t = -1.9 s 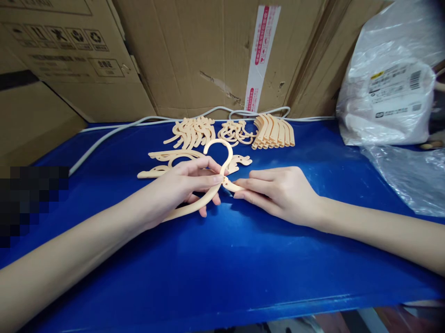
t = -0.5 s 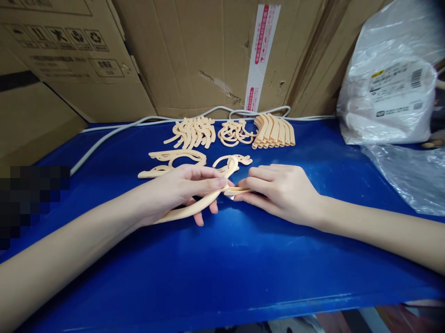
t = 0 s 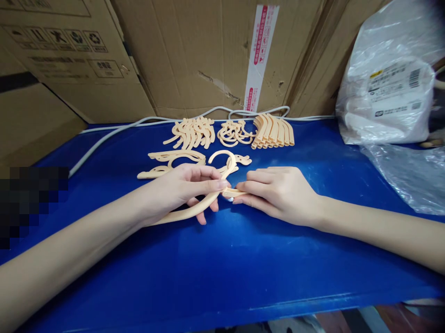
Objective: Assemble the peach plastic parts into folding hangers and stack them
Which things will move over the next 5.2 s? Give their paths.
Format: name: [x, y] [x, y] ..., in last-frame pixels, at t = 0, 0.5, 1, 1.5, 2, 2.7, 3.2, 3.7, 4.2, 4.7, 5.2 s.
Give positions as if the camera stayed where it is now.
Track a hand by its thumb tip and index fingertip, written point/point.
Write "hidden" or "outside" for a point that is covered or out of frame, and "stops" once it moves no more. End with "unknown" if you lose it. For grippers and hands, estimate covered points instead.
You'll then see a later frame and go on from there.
left hand: [232, 185]/[225, 192] [233, 186]/[224, 191] [229, 184]/[223, 189] [233, 189]/[232, 191] [230, 189]/[232, 193] [233, 181]/[224, 190] [242, 187]/[224, 188] [235, 185]/[224, 191] [236, 185]/[231, 192] [232, 180]/[226, 205] [233, 182]/[227, 206]

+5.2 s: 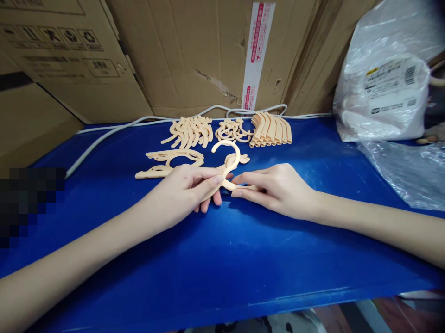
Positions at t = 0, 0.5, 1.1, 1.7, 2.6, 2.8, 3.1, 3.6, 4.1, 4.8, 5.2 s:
peach folding hanger with hook: [225, 181] [228, 189] [226, 183] [230, 180] [260, 174] [266, 171] [265, 167] [263, 165] [263, 169] [261, 172] [263, 166]
small curved peach hanger extension: hidden [214, 169] [214, 169] [214, 169] [214, 169] [214, 169] [214, 169] [228, 163] [218, 176] [219, 176] [217, 168]
small curved peach hanger extension: [241, 159] [241, 159] [241, 159] [241, 159] [241, 159] [241, 159] [241, 159] [241, 159] [225, 174] stops
left hand: [230, 180]/[225, 204] [225, 194]/[219, 203] [226, 185]/[224, 191] [229, 192]/[226, 192] [233, 202]/[232, 199] [232, 198]/[232, 195] [228, 190]/[229, 188] [229, 191]/[237, 166] [223, 183]/[214, 186] [216, 182]/[213, 178] [219, 170]/[218, 176]
right hand: [233, 194]/[232, 189] [232, 198]/[248, 193] [231, 190]/[237, 155] [236, 176]/[230, 165] [255, 157]/[255, 152] [260, 152]/[261, 138] [258, 153]/[252, 145] [258, 153]/[251, 144] [256, 157]/[246, 153] [236, 184]/[242, 178] [235, 192]/[242, 187]

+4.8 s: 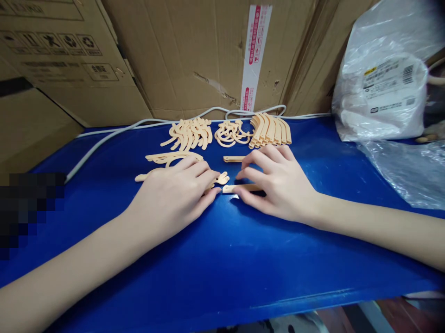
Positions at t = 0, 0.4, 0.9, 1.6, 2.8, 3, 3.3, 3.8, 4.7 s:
peach folding hanger with hook: [260, 174] [262, 168] [261, 169] [258, 167] [257, 165] [257, 165] [255, 166] [254, 169] [254, 171]
small curved peach hanger extension: [218, 179] [215, 172] [210, 164] [211, 176] [211, 183] [213, 184] [213, 187] [215, 188] [217, 192]
left hand: [216, 185]/[213, 180] [218, 173]/[217, 179] [217, 166]/[210, 180] [218, 175]/[208, 190] [220, 188]/[206, 194] [217, 190]/[205, 190] [214, 190]/[202, 190] [218, 190]/[203, 191] [220, 193]/[205, 192]
right hand: [235, 187]/[241, 180] [235, 195]/[241, 190] [236, 194]/[240, 187] [238, 190]/[228, 182] [237, 190]/[231, 182] [236, 192]/[231, 184] [237, 192]/[232, 186] [234, 192]/[237, 192] [237, 194]/[235, 196]

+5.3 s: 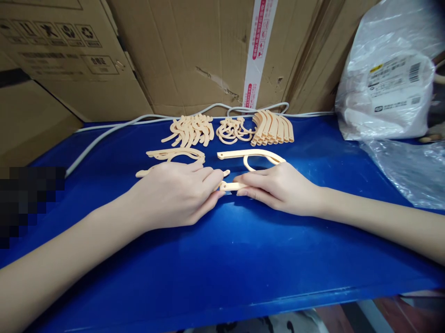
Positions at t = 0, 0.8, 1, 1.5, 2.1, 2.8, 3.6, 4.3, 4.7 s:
peach folding hanger with hook: [257, 166] [257, 166] [257, 166] [257, 165] [254, 168] [256, 161] [250, 164] [246, 168] [248, 168]
small curved peach hanger extension: [218, 188] [214, 191] [213, 191] [213, 193] [218, 198] [211, 188] [208, 185] [220, 162] [227, 164]
left hand: [222, 189]/[207, 191] [220, 190]/[205, 196] [220, 189]/[206, 195] [217, 190]/[206, 198] [222, 199]/[209, 205] [217, 183]/[204, 193] [210, 183]/[201, 190] [207, 178]/[218, 182] [205, 179]/[214, 190]
right hand: [240, 192]/[233, 188] [239, 193]/[233, 190] [240, 193]/[233, 189] [240, 193]/[234, 189] [241, 201]/[232, 196] [240, 191]/[239, 181] [250, 157]/[242, 164] [251, 158]/[239, 158] [255, 155]/[243, 154]

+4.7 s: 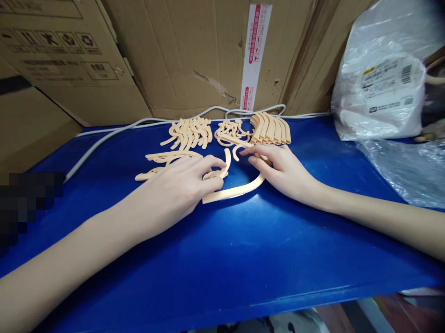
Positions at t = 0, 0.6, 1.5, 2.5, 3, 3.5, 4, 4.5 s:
peach folding hanger with hook: [245, 170] [246, 171] [248, 173] [236, 171] [231, 178] [230, 191] [243, 211] [248, 221]
small curved peach hanger extension: [225, 167] [231, 171] [237, 180] [225, 185] [224, 186] [226, 199] [236, 221] [238, 227]
left hand: [203, 183]/[212, 192] [203, 187]/[217, 194] [224, 198]/[225, 201] [219, 188]/[229, 185] [218, 187]/[225, 182] [220, 204]/[226, 202] [224, 224]/[231, 225] [220, 229]/[231, 233]
right hand: [252, 158]/[241, 156] [252, 156]/[239, 151] [254, 155]/[241, 149] [253, 166]/[236, 167] [248, 174]/[231, 178] [242, 183]/[237, 183] [240, 172]/[231, 168] [245, 171]/[250, 173]

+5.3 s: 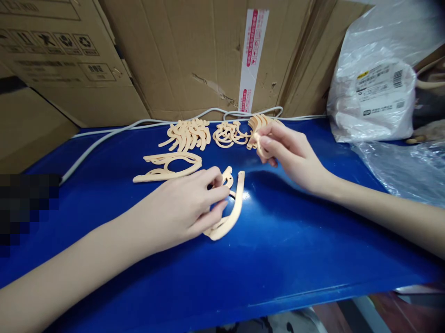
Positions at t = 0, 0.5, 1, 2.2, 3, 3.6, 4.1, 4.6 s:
peach folding hanger with hook: [224, 205] [208, 190] [208, 190] [215, 185] [215, 184] [216, 186] [215, 188] [215, 190]
small curved peach hanger extension: [261, 148] [256, 178] [262, 184] [254, 176] [259, 178] [259, 184] [258, 188] [257, 190]
left hand: [221, 201]/[218, 209] [211, 179]/[213, 183] [211, 180]/[219, 175] [232, 194]/[232, 194] [233, 194]/[237, 193] [235, 198]/[238, 196] [233, 200]/[234, 201] [232, 201]/[231, 205]
right hand: [259, 138]/[258, 148] [250, 184]/[239, 177] [257, 191]/[252, 193] [254, 180]/[251, 182] [250, 184]/[250, 194] [254, 189]/[258, 192] [253, 193]/[253, 190] [254, 194]/[250, 187]

